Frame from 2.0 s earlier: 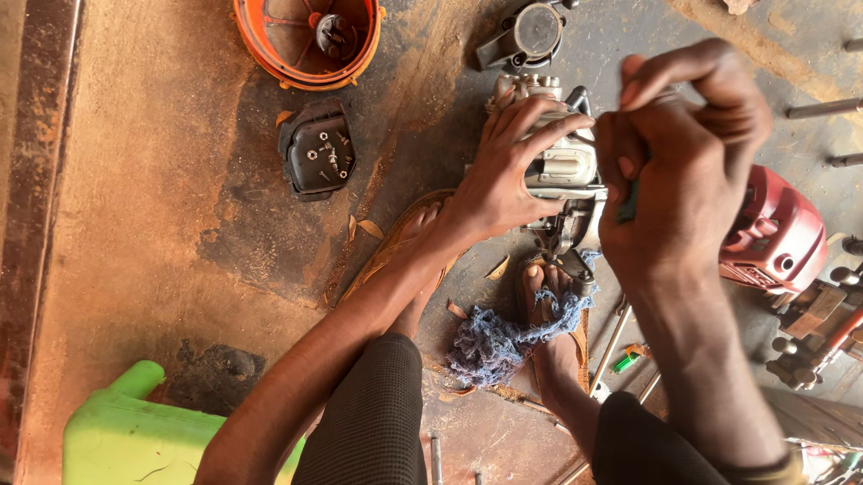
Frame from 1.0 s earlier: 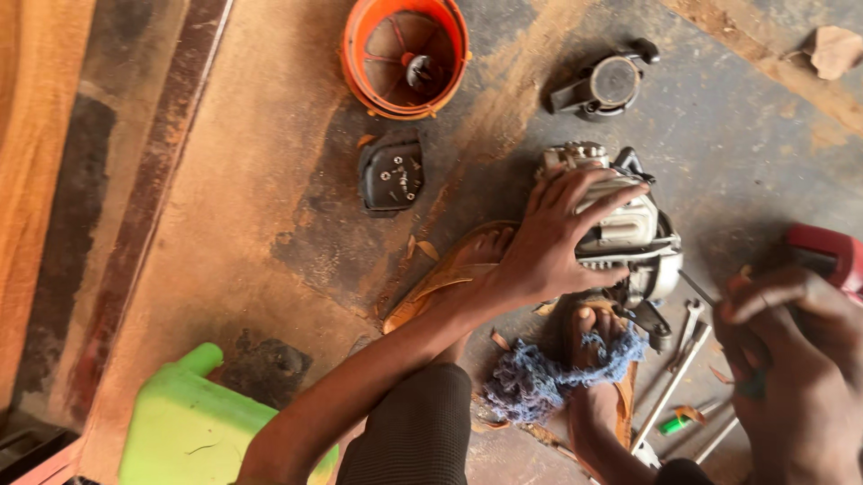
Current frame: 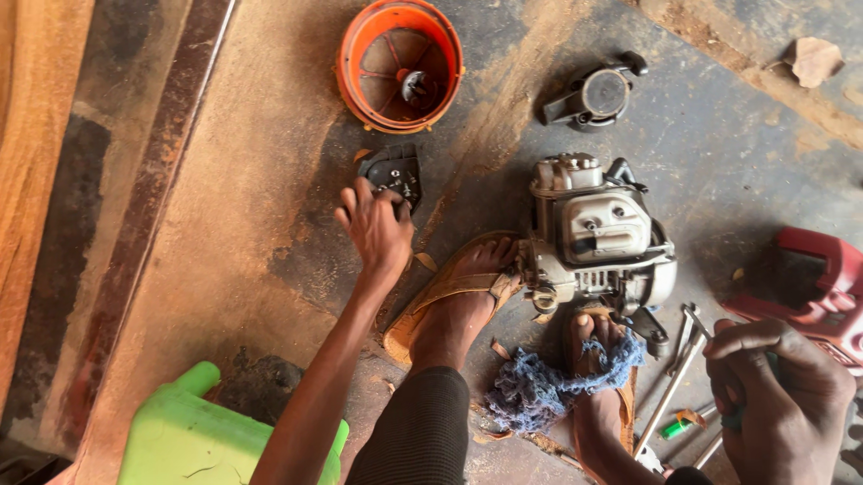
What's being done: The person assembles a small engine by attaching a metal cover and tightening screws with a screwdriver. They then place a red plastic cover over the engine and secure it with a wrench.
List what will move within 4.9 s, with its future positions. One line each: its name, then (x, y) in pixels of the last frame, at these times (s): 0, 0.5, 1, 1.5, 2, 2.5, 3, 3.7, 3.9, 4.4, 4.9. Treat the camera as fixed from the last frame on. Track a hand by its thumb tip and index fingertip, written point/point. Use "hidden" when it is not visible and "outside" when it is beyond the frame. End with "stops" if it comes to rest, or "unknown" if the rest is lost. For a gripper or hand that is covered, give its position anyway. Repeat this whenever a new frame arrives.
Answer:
green-handled screwdriver: (728, 370) (716, 385) (740, 404) (746, 442) (716, 414) (756, 368) (772, 290) (731, 241) (736, 239) (705, 224) (675, 229)
small silver engine: (599, 242) (599, 242) (599, 242) (599, 242) (599, 242) (617, 234) (605, 236) (601, 229) (598, 228) (593, 235) (597, 237)
left hand: (409, 210)/(397, 203) (501, 263)/(505, 244) (564, 324)/(578, 319) (575, 315)/(592, 300) (517, 242)/(537, 245) (604, 283)/(609, 184) (588, 280)/(598, 188) (588, 275)/(594, 181) (587, 277)/(591, 183) (582, 280)/(589, 194) (589, 284)/(595, 193)
right hand: (735, 338)/(715, 356) (698, 395)/(693, 343) (724, 405)/(755, 368) (722, 418)/(734, 378) (706, 378)/(702, 345) (749, 358)/(775, 345) (794, 263)/(816, 253) (747, 221)/(756, 222) (755, 214)/(755, 211) (688, 180)/(728, 200) (657, 223)/(703, 260)

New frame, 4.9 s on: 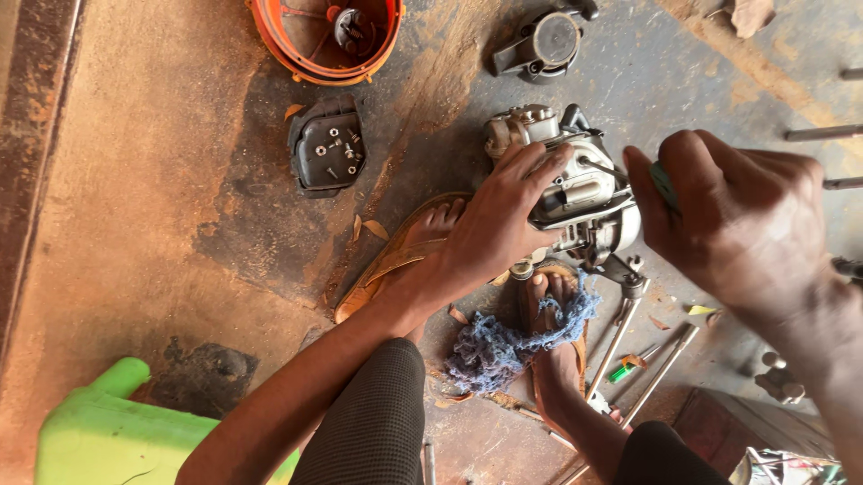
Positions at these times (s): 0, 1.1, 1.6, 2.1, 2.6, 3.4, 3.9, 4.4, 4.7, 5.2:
green-handled screwdriver: (658, 179) (625, 209) (666, 208) (660, 192) (673, 207) (752, 206) (650, 239) stops
left hand: (562, 241)/(567, 146) (561, 242)/(579, 146) (555, 245)/(586, 151) (545, 242)/(600, 152) (544, 242)/(597, 152) (545, 242)/(593, 150) (558, 240)/(600, 154) (552, 239)/(578, 167) (553, 243)/(578, 170) (558, 245)/(587, 166)
right hand: (640, 175)/(687, 210) (641, 165)/(644, 216) (632, 161)/(646, 211) (638, 150)/(657, 199) (628, 200)/(667, 159) (729, 206)/(743, 173) (659, 190)/(657, 177) (560, 140)/(589, 98) (555, 141)/(568, 116) (548, 153)/(542, 124)

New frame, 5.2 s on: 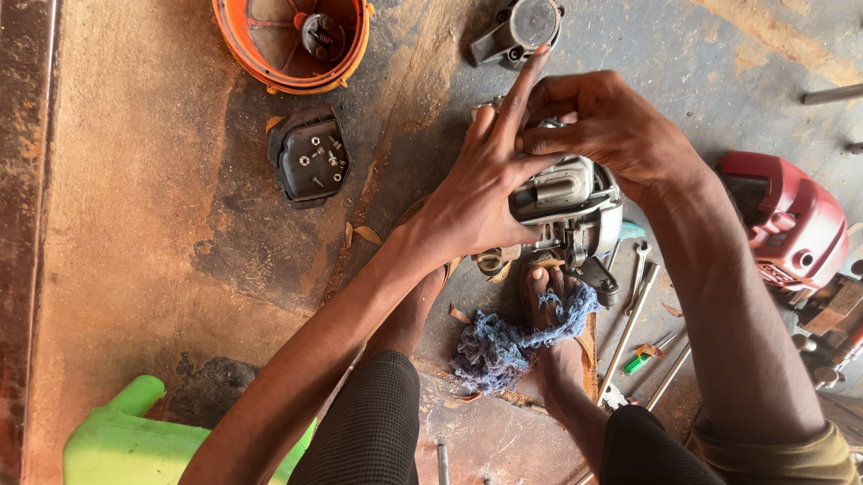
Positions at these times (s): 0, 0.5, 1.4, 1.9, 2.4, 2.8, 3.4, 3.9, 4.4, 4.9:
green-handled screwdriver: (624, 238) (624, 238) (624, 238) (624, 238) (624, 238) (624, 238) (624, 238) (624, 238) (624, 238) (704, 246)
small silver engine: (553, 189) (553, 190) (551, 188) (555, 184) (558, 175) (555, 167) (552, 168) (554, 170) (557, 176) (546, 173)
left hand: (548, 242)/(570, 158) (546, 241)/(561, 167) (543, 242)/(564, 165) (549, 228)/(570, 150) (560, 223)/(532, 112) (563, 217)/(535, 112) (562, 218)/(538, 115) (566, 219)/(541, 115) (569, 219)/(544, 114) (553, 217)/(532, 123)
right hand: (528, 147)/(520, 118) (520, 136)/(515, 117) (519, 136)/(515, 118) (535, 120)/(534, 110) (613, 241)/(615, 232) (558, 226)/(564, 217) (559, 222)/(568, 220) (554, 230)/(561, 220) (558, 227)/(564, 216) (616, 241)/(629, 213)

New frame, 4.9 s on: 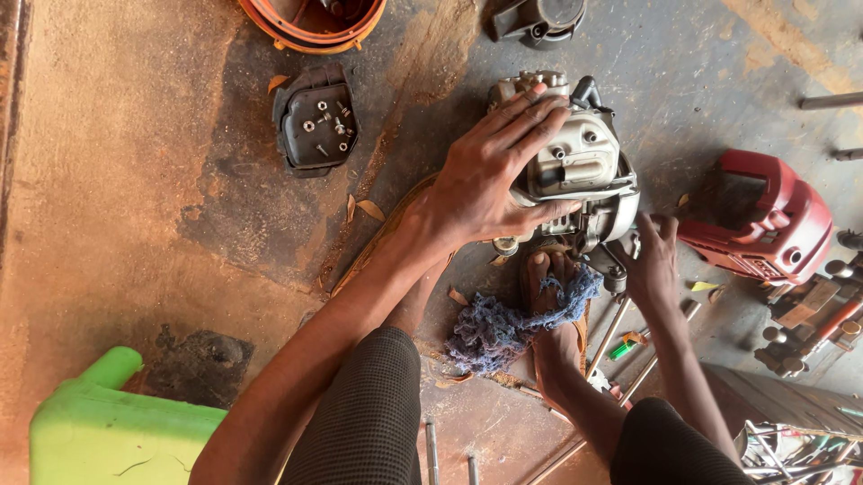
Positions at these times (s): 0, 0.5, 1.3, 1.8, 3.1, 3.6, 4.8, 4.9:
green-handled screwdriver: (727, 241) (777, 255) (671, 256) (660, 255) (624, 280) (644, 275) (646, 267) (622, 277)
right hand: (613, 238)/(630, 210) (759, 277)/(775, 259) (673, 259)/(703, 248) (665, 258)/(694, 234) (656, 297)/(656, 259) (677, 275)/(673, 230) (678, 276)/(689, 242) (650, 290)/(647, 243)

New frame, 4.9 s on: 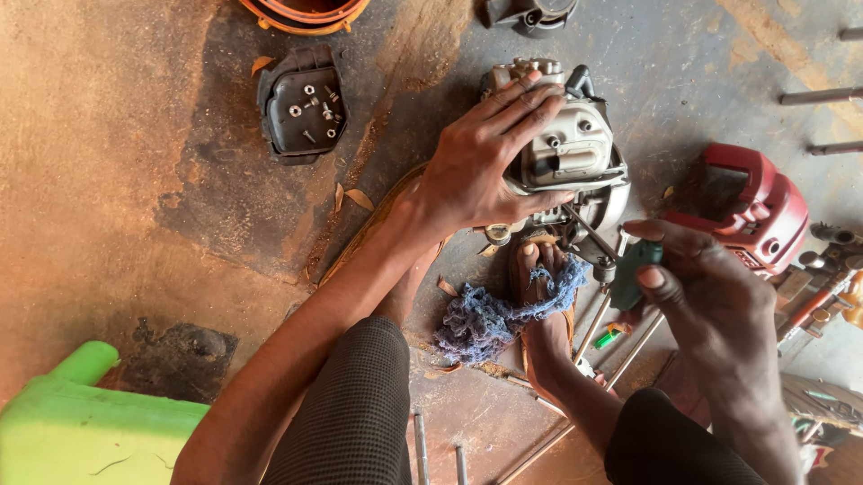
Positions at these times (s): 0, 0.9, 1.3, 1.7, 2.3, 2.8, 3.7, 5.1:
green-handled screwdriver: (624, 267) (607, 274) (624, 241) (620, 254) (614, 254) (609, 242) (621, 258) (617, 253)
right hand: (640, 276)/(638, 229) (622, 315)/(628, 270) (634, 236)/(624, 194) (607, 280)/(638, 216) (625, 241)/(603, 211) (626, 230)/(624, 166) (636, 240)/(619, 209) (623, 311)/(612, 243)

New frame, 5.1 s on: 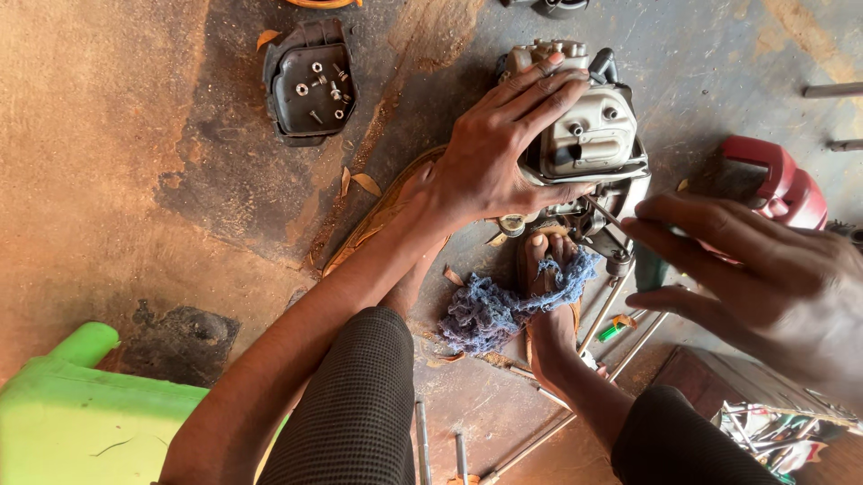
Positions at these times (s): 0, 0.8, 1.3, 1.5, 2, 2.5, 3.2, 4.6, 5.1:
green-handled screwdriver: (639, 247) (631, 241) (610, 234) (605, 225) (640, 241) (620, 238) (596, 228) (615, 230) (657, 257)
small silver engine: (577, 137) (576, 134) (574, 133) (574, 132) (574, 135) (577, 132) (576, 134) (582, 138) (595, 148)
left hand: (586, 193)/(580, 79) (584, 191)/(575, 77) (579, 191)/(571, 79) (579, 187)/(569, 77) (580, 188)/(569, 76) (586, 188)/(574, 77) (581, 191)/(571, 77) (580, 195)/(579, 85) (598, 205)/(588, 95)
right hand: (643, 306)/(635, 236) (621, 275)/(606, 227) (649, 230)/(608, 237) (613, 226)/(599, 193) (647, 292)/(634, 224) (624, 231)/(609, 195) (633, 265)/(606, 259) (645, 231)/(614, 200) (644, 327)/(636, 239)

